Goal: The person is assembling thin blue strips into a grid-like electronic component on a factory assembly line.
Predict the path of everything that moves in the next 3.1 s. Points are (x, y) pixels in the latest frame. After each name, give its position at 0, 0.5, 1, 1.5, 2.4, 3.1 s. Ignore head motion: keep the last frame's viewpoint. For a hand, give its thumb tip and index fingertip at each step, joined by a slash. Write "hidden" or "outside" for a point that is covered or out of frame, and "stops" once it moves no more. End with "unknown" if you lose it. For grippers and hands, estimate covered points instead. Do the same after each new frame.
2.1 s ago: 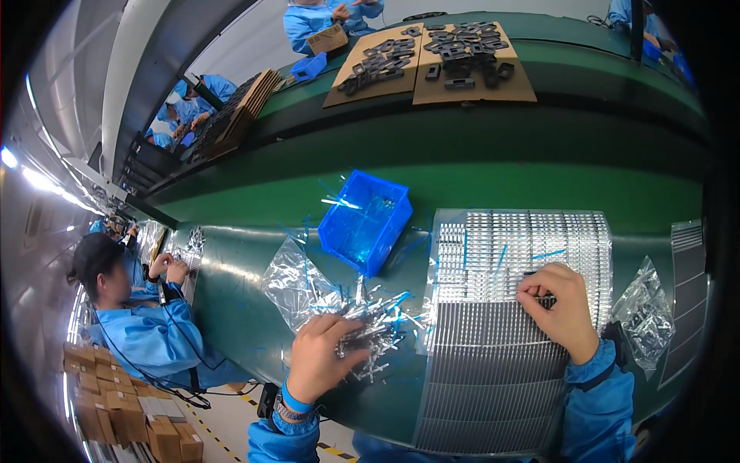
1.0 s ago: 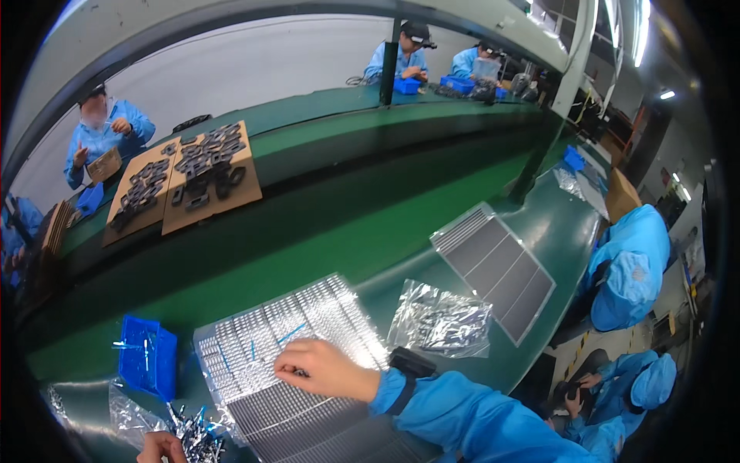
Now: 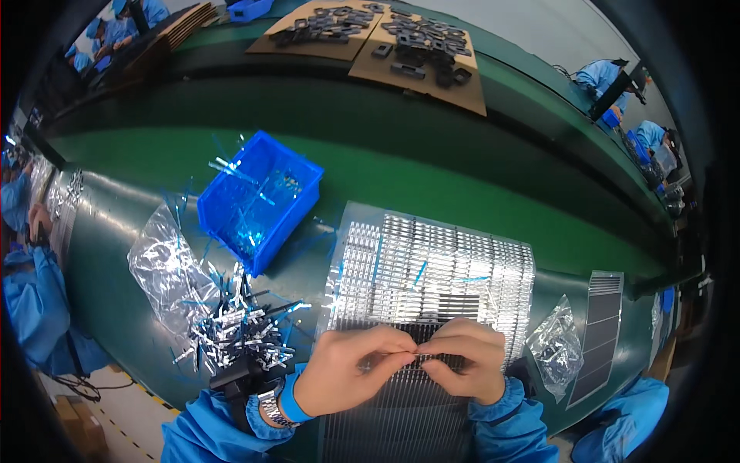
thin silver strip: (416, 352) (418, 351) (421, 357) (447, 377) (434, 319) (440, 315)
left hand: (409, 358)/(409, 346) (410, 353)/(409, 345) (414, 357)/(411, 350) (418, 385)/(416, 381) (282, 407)/(268, 374) (415, 462)/(444, 441)
right hand: (416, 361)/(421, 348) (417, 354)/(421, 344) (421, 357)/(422, 350) (424, 351)/(425, 343) (452, 317)/(459, 314) (456, 316)/(461, 313)

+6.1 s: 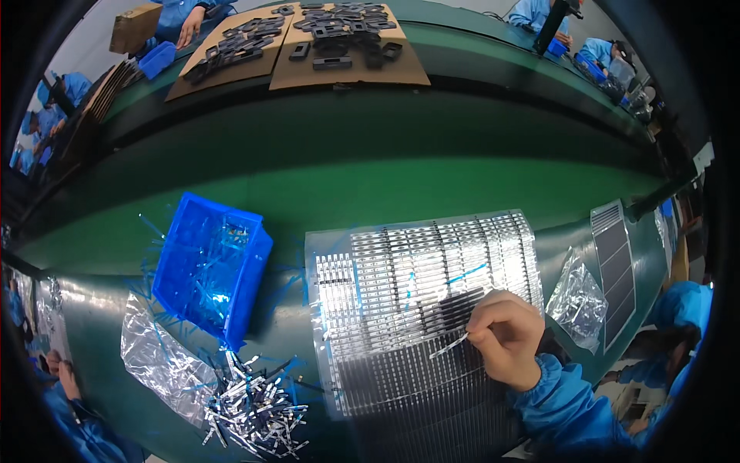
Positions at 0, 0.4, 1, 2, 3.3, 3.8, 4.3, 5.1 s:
thin silver strip: (449, 346) (443, 343) (436, 343) (428, 343) (442, 245) (442, 254) (442, 263) (445, 274)
right hand: (464, 333)/(468, 327) (459, 331)/(463, 323) (453, 331)/(457, 325) (449, 330)/(453, 320) (455, 244)/(452, 236) (463, 290)/(458, 279) (462, 258)/(460, 254) (466, 275)/(464, 266)

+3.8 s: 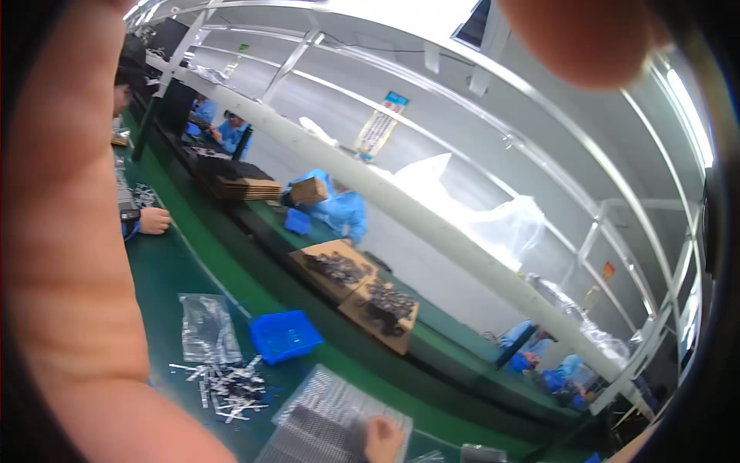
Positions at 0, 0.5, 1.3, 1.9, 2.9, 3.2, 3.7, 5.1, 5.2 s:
thin silver strip: (371, 408) (369, 412) (369, 411) (381, 419) (369, 426) stops
right hand: (374, 422)/(373, 421) (380, 414)/(380, 414) (378, 418)/(379, 416) (392, 425)/(394, 423) (384, 443)/(387, 436) (384, 442)/(387, 436) (383, 441)/(385, 435) (375, 434)/(378, 427) (375, 434)/(378, 427)

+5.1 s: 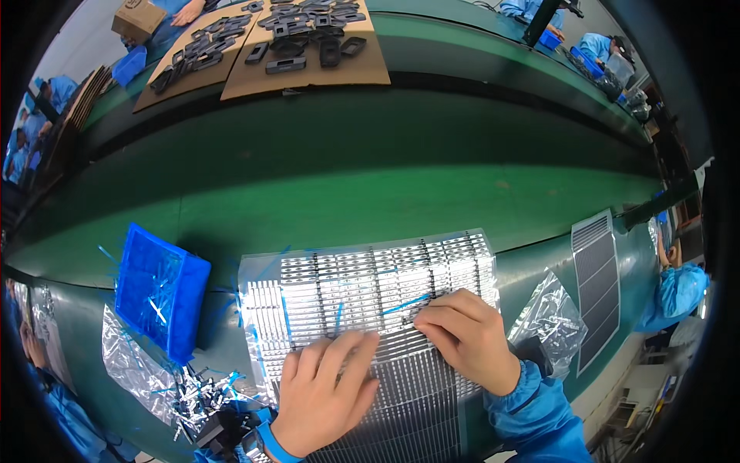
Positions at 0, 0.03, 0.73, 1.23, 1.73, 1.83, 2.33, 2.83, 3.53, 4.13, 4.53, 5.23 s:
thin silver strip: hidden hidden hidden hidden hidden hidden hidden hidden (175, 399) (383, 383) (385, 399) (382, 397)
left hand: (369, 386)/(373, 340) (369, 386)/(373, 339) (384, 383)/(387, 336) (388, 381)/(391, 333) (378, 379)/(377, 331) (390, 377)/(391, 328) (283, 446)/(271, 419) (219, 418)/(205, 389) (173, 408)/(164, 393) (347, 397)/(368, 393) (379, 407)/(377, 394) (373, 400)/(369, 395)
right hand: (421, 327)/(420, 316) (421, 327)/(420, 316) (426, 325)/(419, 314) (443, 325)/(425, 315) (434, 319)/(420, 310) (435, 326)/(420, 320) (433, 318)/(424, 315) (430, 321)/(420, 317) (427, 322)/(419, 317) (410, 390)/(405, 372) (386, 400)/(386, 391) (390, 398)/(385, 390)

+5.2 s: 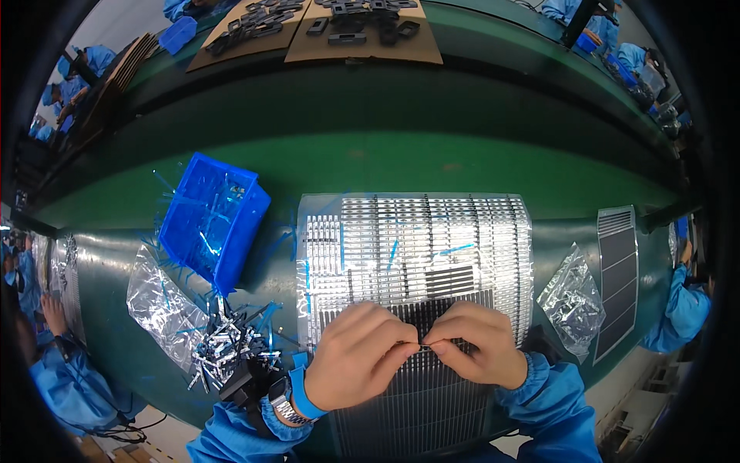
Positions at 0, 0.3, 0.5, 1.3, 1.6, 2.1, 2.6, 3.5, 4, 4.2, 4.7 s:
thin silver strip: (421, 345) (422, 347) (424, 350) (440, 381) (429, 335) (423, 338) (465, 282) (449, 275) stops
left hand: (412, 347)/(410, 339) (412, 348)/(410, 339) (414, 351)/(411, 342) (420, 373)/(424, 365) (403, 347)/(403, 341) (404, 346)/(405, 340) (194, 272)/(185, 257) (418, 341)/(426, 288) (419, 341)/(424, 290) (421, 338)/(426, 288) (428, 334)/(428, 283)
right hand: (428, 347)/(425, 337) (430, 349)/(428, 339) (430, 349)/(429, 342) (430, 347)/(430, 341) (446, 337)/(441, 323) (437, 336)/(440, 326) (487, 283)/(496, 278) (479, 276)/(481, 268) (477, 278)/(479, 269) (476, 278)/(478, 268) (470, 276)/(472, 267)

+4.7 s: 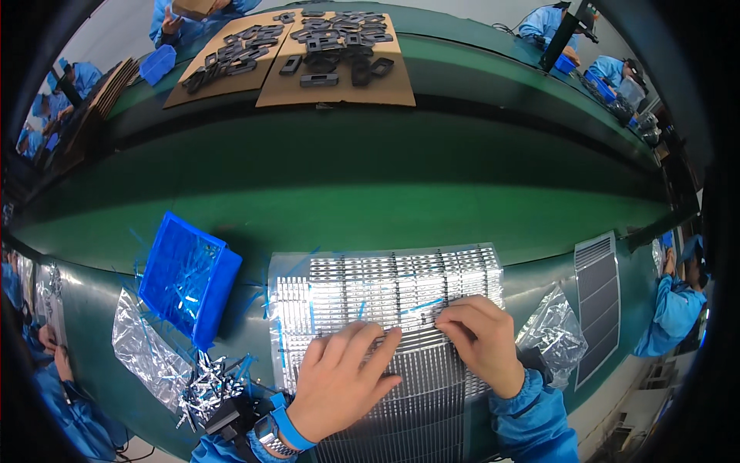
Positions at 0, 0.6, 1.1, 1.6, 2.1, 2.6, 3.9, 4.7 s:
left hand: (400, 381)/(398, 334) (406, 377)/(408, 329) (407, 375)/(410, 329) (405, 375)/(411, 328) outside/(191, 458) (264, 455)/(258, 451) (209, 391)/(208, 392) (296, 368)/(292, 370)
right hand: (442, 324)/(443, 316) (440, 328)/(437, 317) (449, 332)/(433, 322) (462, 326)/(447, 317) (468, 315)/(456, 306) (462, 313)/(447, 306) (423, 320)/(410, 312) (403, 307)/(393, 304)

